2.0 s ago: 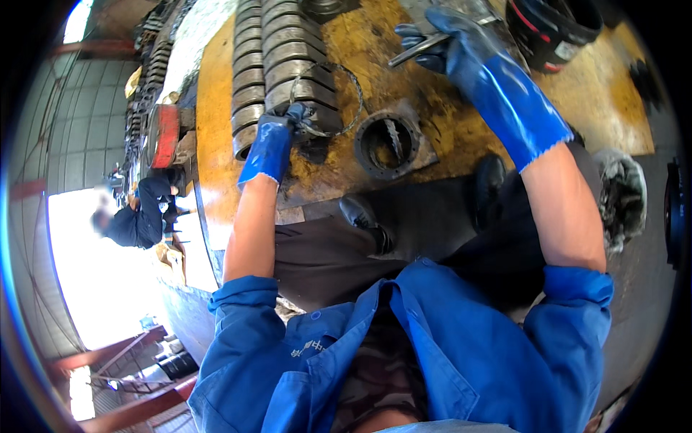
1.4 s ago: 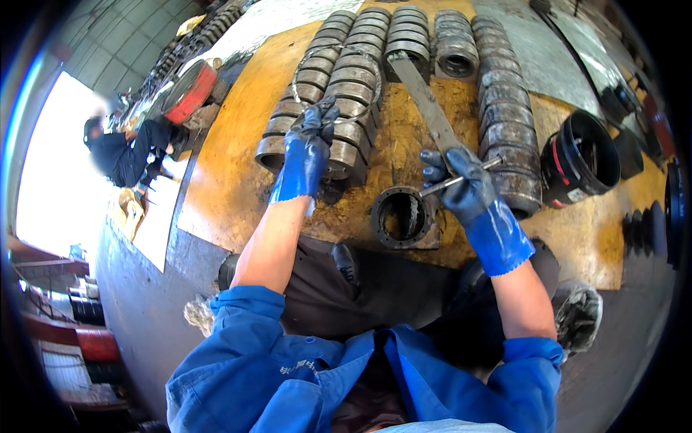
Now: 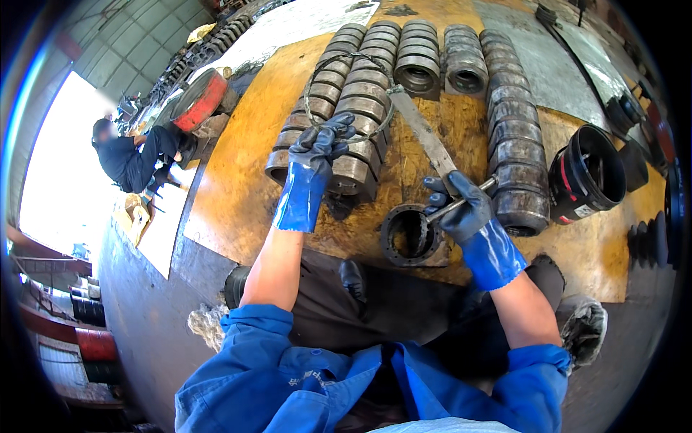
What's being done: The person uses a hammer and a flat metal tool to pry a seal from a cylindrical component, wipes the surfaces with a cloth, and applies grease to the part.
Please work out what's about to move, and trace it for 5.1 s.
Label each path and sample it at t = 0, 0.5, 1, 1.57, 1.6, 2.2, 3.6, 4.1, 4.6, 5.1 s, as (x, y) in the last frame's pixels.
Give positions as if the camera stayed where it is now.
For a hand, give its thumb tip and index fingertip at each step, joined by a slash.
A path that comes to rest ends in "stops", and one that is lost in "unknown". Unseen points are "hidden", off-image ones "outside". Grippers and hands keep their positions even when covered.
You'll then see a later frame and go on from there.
large thin metal ring: (348, 97) (365, 150) (374, 147) (380, 170) (379, 170) (365, 139) (336, 122) (343, 125) (353, 123) (333, 96)
flat metal scraper with long bolt: (432, 148) (462, 183) (442, 159) (433, 175) (432, 175) (459, 143) (556, 391) (549, 386) (593, 391) (497, 145)
left hand: (331, 126)/(343, 119) (337, 142)/(346, 142) (347, 158)/(354, 158) (349, 172)/(355, 172) (348, 171)/(354, 172) (342, 155)/(348, 144) (325, 132)/(338, 126) (327, 140)/(340, 136) (326, 152)/(339, 148) (308, 137)/(321, 127)
right hand: (457, 172)/(442, 171) (472, 176)/(454, 173) (471, 182)/(456, 180) (462, 190)/(447, 190) (460, 190)/(445, 191) (485, 171)/(474, 169) (549, 400)/(557, 393) (538, 411)/(547, 397) (590, 392)/(598, 382) (520, 183)/(511, 174)

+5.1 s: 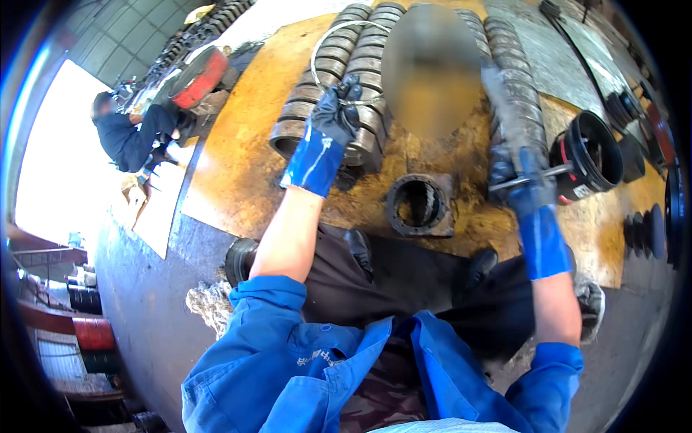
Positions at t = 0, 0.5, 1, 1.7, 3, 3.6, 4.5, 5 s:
large thin metal ring: (353, 63) (332, 55) (334, 56) (316, 79) (356, 130) (379, 167) (380, 142) (385, 144)
flat metal scraper with long bolt: (508, 117) (433, 135) (406, 123) (397, 142) (436, 161) (431, 170) (457, 158) (451, 170)
left hand: (326, 101)/(339, 92) (329, 89)/(336, 78) (353, 86)/(365, 73) (340, 98)/(359, 81) (329, 110)/(335, 110) (359, 138)/(366, 131) (353, 130)/(355, 130) (364, 135)/(362, 132)
right hand: (530, 152)/(521, 145) (454, 149)/(436, 140) (446, 162)/(432, 144) (442, 187)/(413, 181) (476, 177)/(456, 193) (474, 182)/(458, 200) (490, 169)/(472, 180) (476, 176)/(461, 188)

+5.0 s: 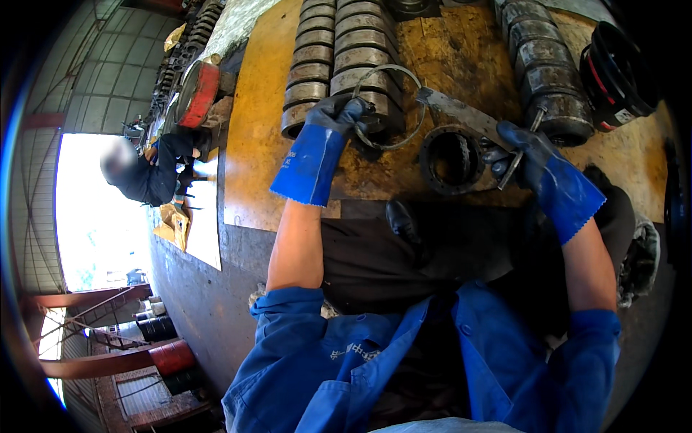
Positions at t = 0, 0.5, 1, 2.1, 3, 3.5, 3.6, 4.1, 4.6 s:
large thin metal ring: (388, 107) (403, 128) (392, 99) (374, 72) (378, 69) (390, 68) (390, 68) (397, 74) (393, 76)
flat metal scraper with long bolt: (471, 119) (450, 124) (458, 126) (467, 108) (443, 132) (431, 133) (433, 133) (431, 133) (451, 118)
left hand: (360, 105)/(359, 101) (380, 120)/(376, 118) (365, 95)/(367, 96) (334, 82)/(339, 78) (340, 81)/(346, 79) (351, 80)/(361, 80) (347, 79)/(357, 78) (353, 80)/(360, 77) (343, 84)/(360, 77)
right hand: (503, 121)/(490, 138) (483, 139)/(477, 152) (500, 135)/(481, 143) (516, 111)/(500, 117) (498, 131)/(482, 142) (495, 144)/(475, 150) (492, 147)/(472, 149) (490, 149)/(472, 150) (508, 131)/(490, 130)

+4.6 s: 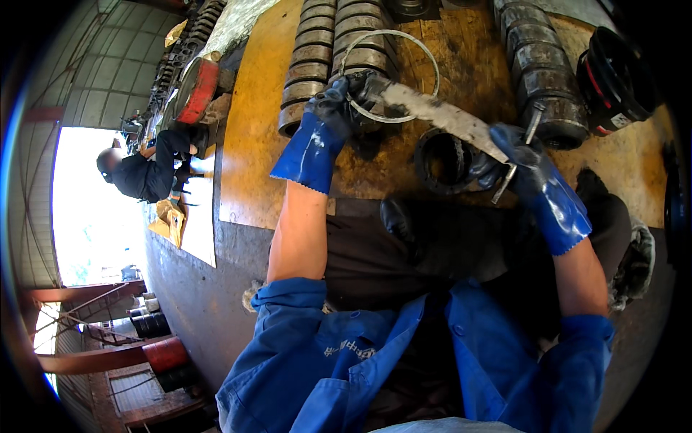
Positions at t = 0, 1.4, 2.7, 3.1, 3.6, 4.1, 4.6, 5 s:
large thin metal ring: (390, 76) (493, 14) hidden hidden hidden hidden hidden hidden
flat metal scraper with long bolt: (446, 117) (624, 79) (488, 74) (436, 100) (423, 124) (453, 71) (490, 37) (590, 80)
left hand: (341, 82)/(358, 76) (448, 11)/(455, 7) (465, 14)/(428, 4) (418, 59)/(406, 53) (408, 58)/(405, 59) (312, 22)/(321, 19) (360, 125)/(362, 123) (443, 156)/(445, 161)
right hand: (501, 131)/(484, 130) (649, 135)/(625, 116) (495, 88)/(481, 89) (444, 115)/(442, 114) (440, 154)/(431, 137) (468, 90)/(458, 89) (515, 71)/(502, 63) (604, 113)/(595, 103)

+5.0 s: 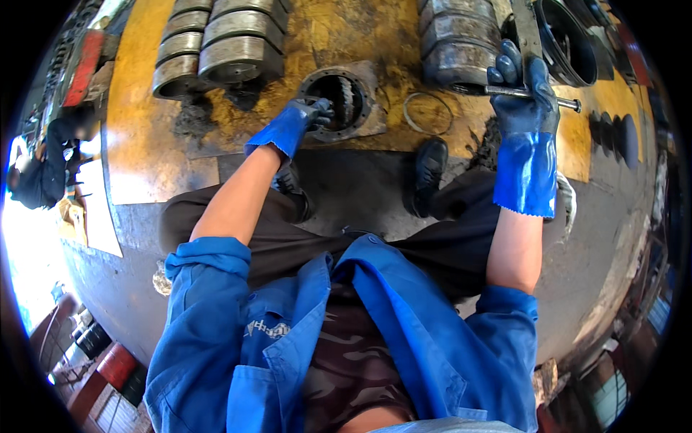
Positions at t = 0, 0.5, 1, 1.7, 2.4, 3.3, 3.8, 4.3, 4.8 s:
flat metal scraper with long bolt: (528, 35) (549, 64) (564, 43) (571, 228) (512, 236) (507, 262) (491, 268) (480, 151) (446, 121)
left hand: (329, 100)/(331, 104) (397, 148)/(395, 142) (399, 138)/(398, 131) (356, 105)/(360, 101) (341, 108)/(345, 105) (347, 119)/(356, 117) (393, 114)/(393, 112) (401, 113)/(392, 109) (420, 144)/(410, 118)
right hand: (539, 70)/(529, 58) (566, 109)/(556, 97) (580, 110)/(564, 86) (566, 241)/(561, 231) (499, 247)/(513, 238) (501, 284)/(499, 278) (491, 260)/(484, 254) (463, 223)/(453, 226) (470, 131)/(458, 139)

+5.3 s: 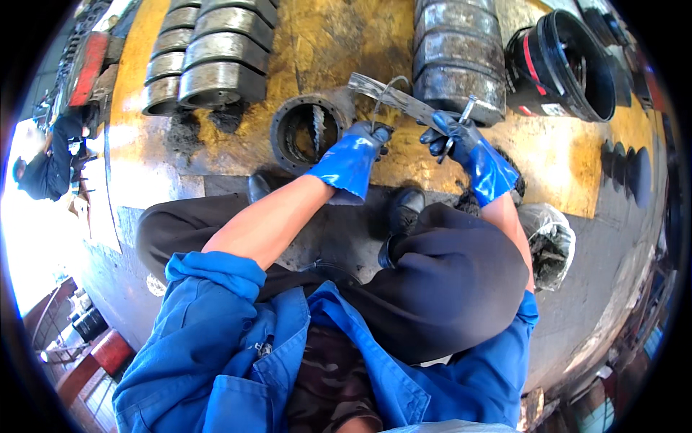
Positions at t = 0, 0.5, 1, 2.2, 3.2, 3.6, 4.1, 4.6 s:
flat metal scraper with long bolt: (402, 103) outside (280, 25) (176, 94) (253, 7) (279, 72) (270, 32) outside
smaller thin metal ring: (390, 105) (203, 20) (168, 61) (158, 65) (127, 69) (172, 65) (235, 68) (236, 67)
left hand: (390, 133)/(388, 134) (214, 61)/(248, 44) (184, 93)/(210, 81) (179, 89)/(192, 82) (127, 92)/(128, 69) (162, 79)/(165, 53) (225, 83)/(237, 79) (234, 95)/(246, 88)
right hand: (437, 115)/(425, 122) (482, 15)/(455, 20) (301, 16)/(310, 40) (231, 129)/(227, 107) (326, 30)/(331, 36) (305, 71)/(308, 86) (323, 51)/(319, 63) (492, 9)/outside

